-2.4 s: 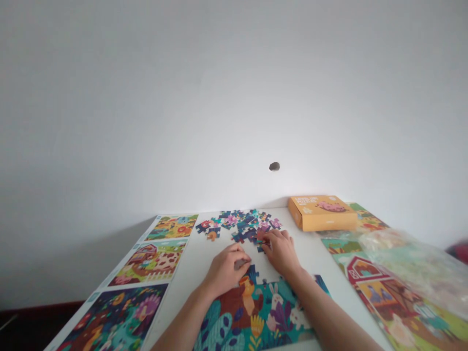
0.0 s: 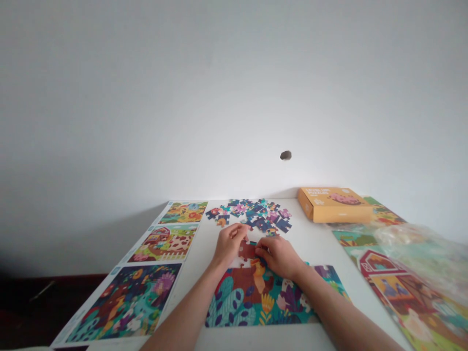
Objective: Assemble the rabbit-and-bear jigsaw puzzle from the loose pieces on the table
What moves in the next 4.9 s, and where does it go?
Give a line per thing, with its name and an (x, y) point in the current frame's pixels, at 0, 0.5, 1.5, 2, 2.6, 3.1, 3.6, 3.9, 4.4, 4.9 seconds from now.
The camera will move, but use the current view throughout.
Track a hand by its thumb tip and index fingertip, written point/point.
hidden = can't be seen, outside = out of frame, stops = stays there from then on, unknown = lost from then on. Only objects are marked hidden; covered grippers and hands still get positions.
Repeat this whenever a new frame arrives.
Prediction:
reddish-brown puzzle piece: (249, 252) (247, 252) (252, 241) (252, 247) (251, 255) (246, 257) stops
left hand: (247, 227)/(251, 230) (244, 224)/(248, 230) (249, 229)/(249, 236) (252, 236)/(253, 234) (245, 245)/(250, 248) (247, 235)/(245, 248) (244, 232)/(243, 244) (243, 232)/(243, 244) (245, 234)/(242, 249) (244, 235)/(241, 248)
right hand: (259, 250)/(258, 255) (258, 250)/(257, 255) (258, 244)/(258, 246) (258, 247)/(259, 256) (262, 265)/(254, 252) (268, 263)/(253, 261) (269, 262)/(253, 259) (269, 263)/(253, 259) (257, 264)/(251, 266) (255, 266)/(249, 264)

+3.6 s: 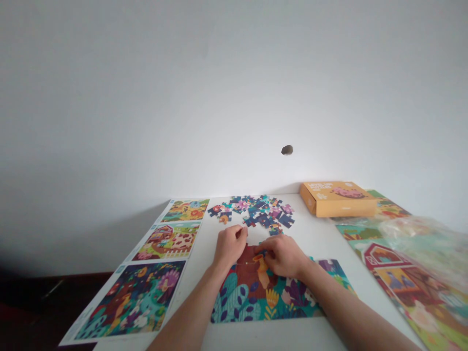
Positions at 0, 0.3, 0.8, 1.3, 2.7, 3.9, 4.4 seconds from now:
navy puzzle piece with green and orange details: (275, 229) (275, 229) (275, 229) (275, 229) (274, 233) (278, 235) (274, 239)
left hand: (246, 228)/(246, 240) (246, 228)/(246, 240) (247, 230)/(245, 244) (247, 231)/(244, 244) (268, 265)/(273, 255) (263, 256)/(267, 254) (254, 251)/(265, 252)
right hand: (272, 258)/(256, 254) (272, 258)/(256, 254) (260, 259)/(255, 261) (258, 261)/(252, 259) (276, 235)/(274, 234) (275, 236)/(286, 233) (273, 234)/(284, 235)

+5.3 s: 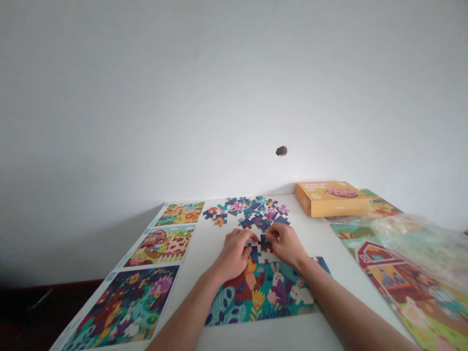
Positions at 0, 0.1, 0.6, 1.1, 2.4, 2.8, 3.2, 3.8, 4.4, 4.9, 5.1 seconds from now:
navy puzzle piece with green and orange details: (266, 243) (266, 244) (264, 251) (264, 253) (264, 252) (264, 252) (264, 241) (274, 232) (272, 231) (267, 230) (267, 230)
left hand: (247, 250)/(257, 244) (247, 249)/(257, 243) (256, 244)/(259, 248) (258, 250)/(258, 247) (256, 250)/(258, 248) (258, 250)/(258, 247) (250, 240)/(254, 242) (244, 240)/(245, 228) (243, 240)/(245, 233) stops
right hand: (272, 237)/(270, 241) (272, 238)/(270, 243) (268, 240)/(269, 247) (265, 242)/(267, 247) (266, 243)/(269, 246) (265, 242)/(268, 247) (267, 231)/(267, 238) (276, 234)/(269, 221) (273, 235)/(271, 233) (273, 233)/(271, 227) (275, 234)/(273, 223)

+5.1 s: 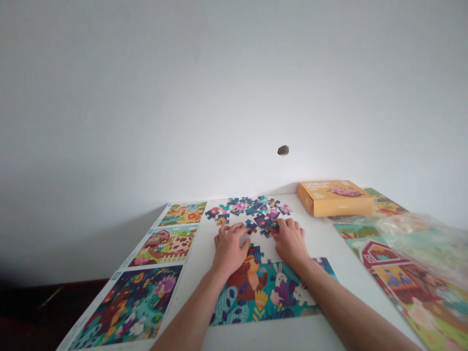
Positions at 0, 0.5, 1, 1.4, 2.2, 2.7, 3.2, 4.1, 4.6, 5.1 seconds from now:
dark blue puzzle piece: (250, 226) (250, 226) (251, 229) (251, 232) (248, 234) (247, 234) (257, 228) (258, 234) stops
left hand: (246, 239)/(250, 231) (246, 239)/(250, 230) (243, 236)/(248, 232) (244, 237)/(246, 229) (244, 237)/(243, 231) (242, 237)/(239, 231) (251, 230)/(253, 221) (253, 229)/(254, 234) stops
right hand: (277, 233)/(275, 223) (275, 232)/(269, 227) (267, 240)/(260, 229) (264, 246)/(256, 233) (266, 254)/(250, 240) (267, 253)/(250, 240) (262, 235)/(268, 244) (262, 232)/(268, 246) (264, 231)/(266, 256) (265, 235)/(261, 228)

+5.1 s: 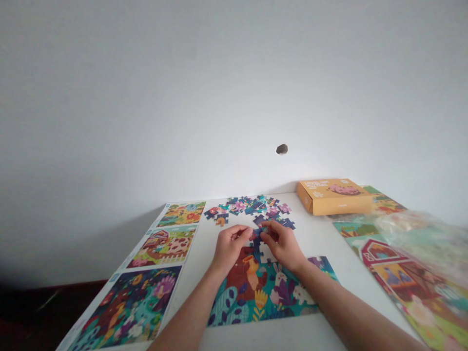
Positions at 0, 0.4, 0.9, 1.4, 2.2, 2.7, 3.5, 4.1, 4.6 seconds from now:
navy puzzle piece with green and orange details: hidden hidden hidden hidden (265, 224) (257, 228) (250, 231) (244, 237) (240, 236)
dark blue puzzle piece: (258, 235) (264, 233) (268, 228) hidden hidden hidden hidden hidden hidden
navy puzzle piece with orange patch: (222, 219) (223, 218) (236, 220) (249, 223) (251, 224) (245, 223) stops
left hand: (252, 230)/(254, 232) (230, 234)/(230, 224) (239, 237)/(241, 227) (251, 243)/(256, 235) (253, 243)/(253, 225) (249, 235)/(253, 221) (244, 236)/(243, 235) (235, 233)/(237, 236) (228, 234)/(232, 240)
right hand: (264, 234)/(261, 227) (270, 232)/(268, 228) (274, 228)/(273, 224) (274, 231)/(268, 219) (272, 227)/(271, 217) (266, 233)/(261, 222) (264, 242)/(254, 241) (261, 249)/(249, 240) (260, 252)/(246, 240)

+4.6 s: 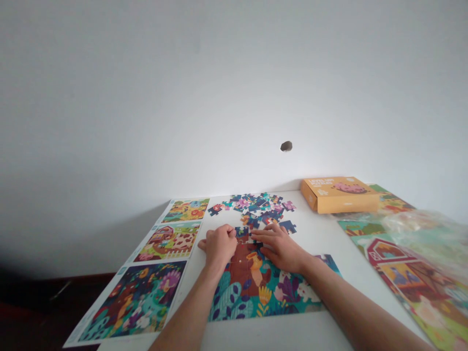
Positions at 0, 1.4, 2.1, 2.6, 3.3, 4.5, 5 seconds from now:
navy puzzle piece with green and orange details: (244, 233) (250, 221) (225, 223) (228, 224) hidden hidden (225, 229)
left hand: (231, 231)/(235, 237) (241, 224)/(242, 225) (219, 226)/(216, 218) (231, 230)/(231, 220) (235, 234)/(240, 226) (240, 241)/(247, 230) (226, 228)/(226, 215)
right hand: (264, 249)/(250, 237) (261, 251)/(249, 238) (259, 255)/(248, 248) (260, 252)/(250, 246) (276, 229)/(271, 220) (276, 230)/(268, 217) (270, 233)/(266, 227)

